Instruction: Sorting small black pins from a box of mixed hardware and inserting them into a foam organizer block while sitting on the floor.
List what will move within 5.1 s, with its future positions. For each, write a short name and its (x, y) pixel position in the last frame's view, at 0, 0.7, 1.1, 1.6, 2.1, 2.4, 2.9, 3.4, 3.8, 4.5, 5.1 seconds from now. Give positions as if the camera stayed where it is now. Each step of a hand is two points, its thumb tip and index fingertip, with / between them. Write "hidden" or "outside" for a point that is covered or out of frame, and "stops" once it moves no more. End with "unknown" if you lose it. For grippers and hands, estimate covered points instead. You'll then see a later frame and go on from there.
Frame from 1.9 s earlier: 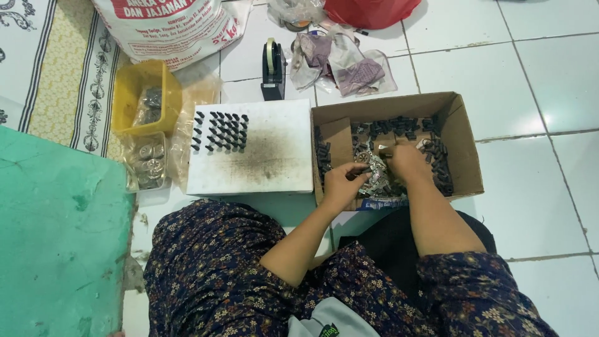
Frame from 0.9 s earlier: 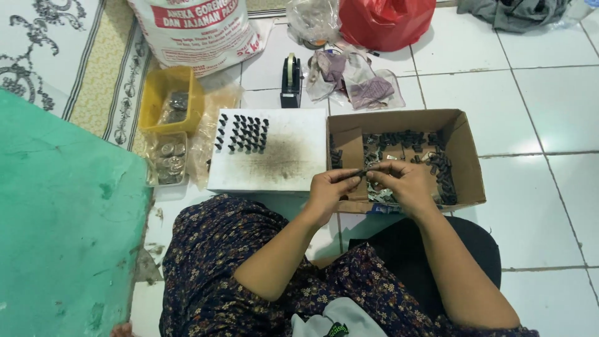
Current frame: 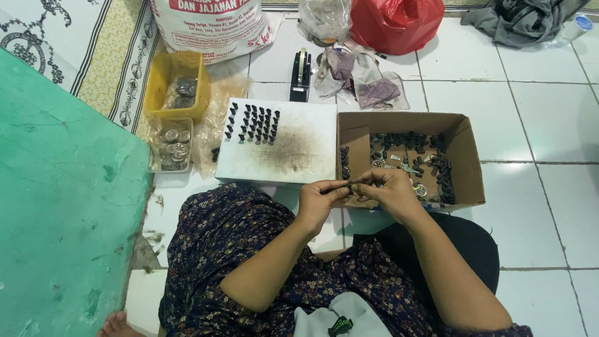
small black pin: (351, 184) (348, 183) (336, 176) (333, 172) (309, 156) (288, 135) (285, 123) stops
left hand: (348, 190)/(347, 181) (346, 188)/(345, 179) (335, 181)/(332, 174) (331, 176)/(330, 169) (305, 158)/(303, 155) (283, 151)/(278, 146) (290, 148)/(286, 145) (293, 150)/(290, 146) (299, 152)/(295, 148) (394, 195)/(399, 190) (398, 196)/(402, 192)
right hand: (355, 188)/(354, 181) (348, 184)/(351, 181) (336, 179)/(338, 175) (333, 171)/(334, 170) (307, 164)/(309, 154) (291, 141)/(289, 133) (290, 126)/(288, 120) (291, 126)/(289, 120) (321, 128)/(321, 120) (446, 185)/(449, 179) (423, 197)/(422, 191)

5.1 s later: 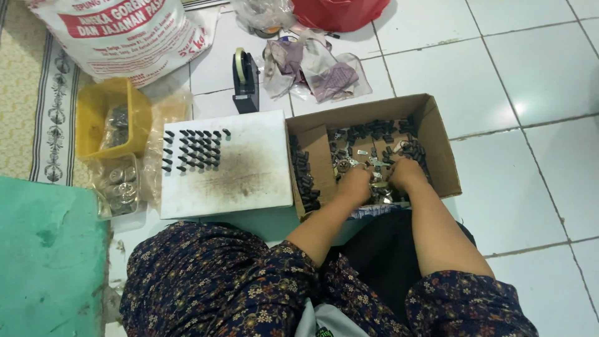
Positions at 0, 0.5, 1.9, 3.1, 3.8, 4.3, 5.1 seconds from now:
small black pin: hidden hidden hidden hidden (321, 167) (299, 177) (262, 180)
left hand: (364, 184)/(368, 179) (359, 182)/(362, 179) (371, 170)/(363, 162) (355, 187)/(346, 179) (320, 177)/(313, 168) (298, 183)/(295, 174) (265, 184)/(259, 176)
right hand: (392, 179)/(392, 172) (396, 178)/(401, 173) (367, 167)/(367, 162) (370, 162)/(369, 158) (326, 171)/(323, 160) (306, 180)/(303, 172) (266, 183)/(266, 174)

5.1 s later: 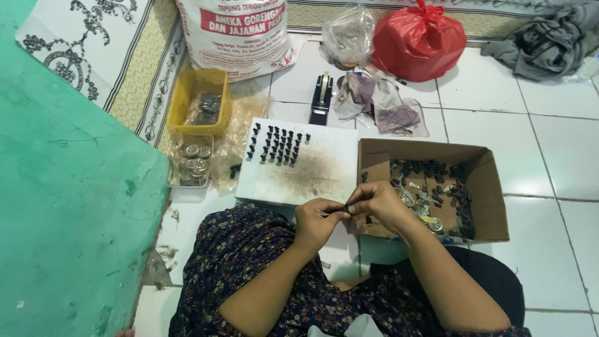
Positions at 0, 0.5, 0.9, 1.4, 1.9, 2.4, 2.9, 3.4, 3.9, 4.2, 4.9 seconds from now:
small black pin: (346, 208) (309, 169) (303, 146) stops
left hand: (347, 212)/(343, 203) (313, 180)/(306, 170) (313, 182)/(305, 169) (313, 183)/(307, 171) (321, 185)/(318, 173) (412, 207)/(418, 200) (405, 222)/(406, 220) (406, 208)/(410, 205) (406, 207)/(406, 204) (408, 196)/(412, 193) (408, 194)/(406, 191)
right hand: (347, 211)/(348, 203) (312, 173)/(314, 166) (307, 148)/(307, 144) (308, 148)/(309, 144) (346, 163)/(348, 156) (443, 212)/(446, 205) (447, 211)/(444, 205) (431, 208)/(428, 200) (429, 210)/(426, 204) (424, 211)/(422, 201) (427, 203)/(427, 201)

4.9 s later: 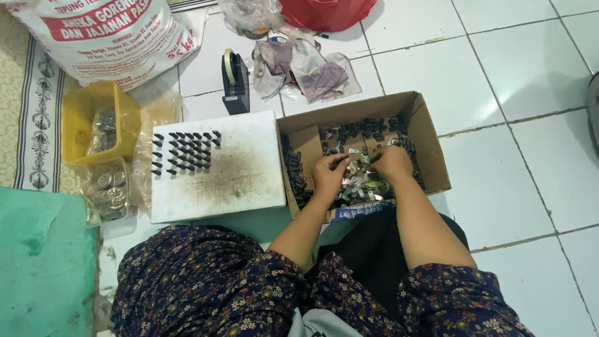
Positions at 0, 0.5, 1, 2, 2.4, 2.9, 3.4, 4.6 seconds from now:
small black pin: hidden hidden hidden (330, 190) (329, 194) (334, 196) (332, 194) (269, 187)
left hand: (347, 161)/(346, 157) (350, 159)/(347, 157) (340, 158)/(335, 154) (330, 188)/(326, 179) (331, 194)/(327, 184) (336, 195)/(332, 187) (338, 196)/(333, 189) (273, 186)/(271, 176)
right hand: (372, 164)/(373, 161) (380, 165)/(381, 170) (378, 173)/(378, 177) (337, 188)/(338, 181) (339, 195)/(339, 187) (341, 197)/(341, 187) (336, 197)/(339, 189) (282, 184)/(283, 174)

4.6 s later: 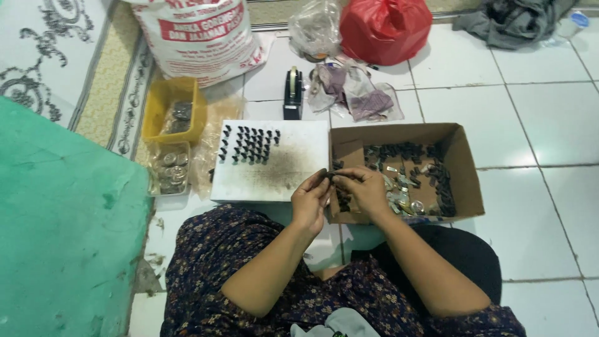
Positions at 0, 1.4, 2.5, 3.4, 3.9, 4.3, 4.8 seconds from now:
small black pin: (330, 175) (276, 144) (271, 145) stops
left hand: (327, 179)/(324, 172) (278, 168)/(271, 159) (401, 196)/(401, 188) (383, 195)/(385, 196) (391, 190)/(394, 183) (391, 181)/(395, 172) (385, 185)/(389, 181)
right hand: (335, 179)/(337, 171) (283, 147)/(282, 143) (436, 194)/(438, 191) (418, 203)/(421, 197) (435, 180)/(437, 181) (419, 176)/(424, 172) (396, 185)/(396, 181)

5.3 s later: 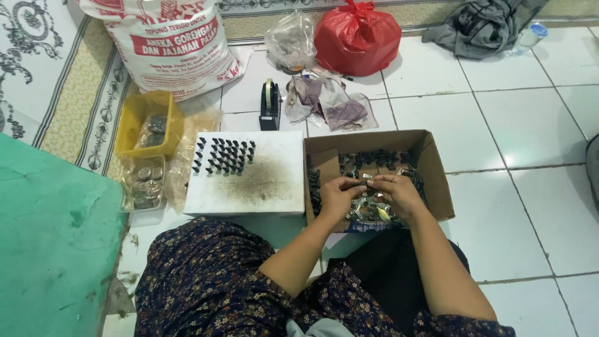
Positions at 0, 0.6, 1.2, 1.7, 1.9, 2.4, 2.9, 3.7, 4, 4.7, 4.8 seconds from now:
small black pin: (366, 183) (296, 195) (274, 186) (265, 187) (254, 180) (250, 164) stops
left hand: (364, 187)/(361, 182) (295, 200)/(292, 192) (273, 190)/(269, 182) (266, 192)/(263, 183) (253, 186)/(251, 178) (244, 187)/(238, 176) (245, 187)/(240, 176) (329, 184)/(334, 175) (376, 187)/(378, 180) (381, 195)/(384, 189) (378, 184)/(377, 180)
right hand: (368, 182)/(369, 182) (304, 191)/(310, 187) (276, 186)/(279, 183) (264, 189)/(267, 183) (253, 186)/(259, 177) (251, 168)/(251, 163) (252, 167)/(251, 162) (355, 162)/(360, 154) (406, 180)/(409, 175) (398, 198)/(400, 196) (389, 195)/(390, 193)

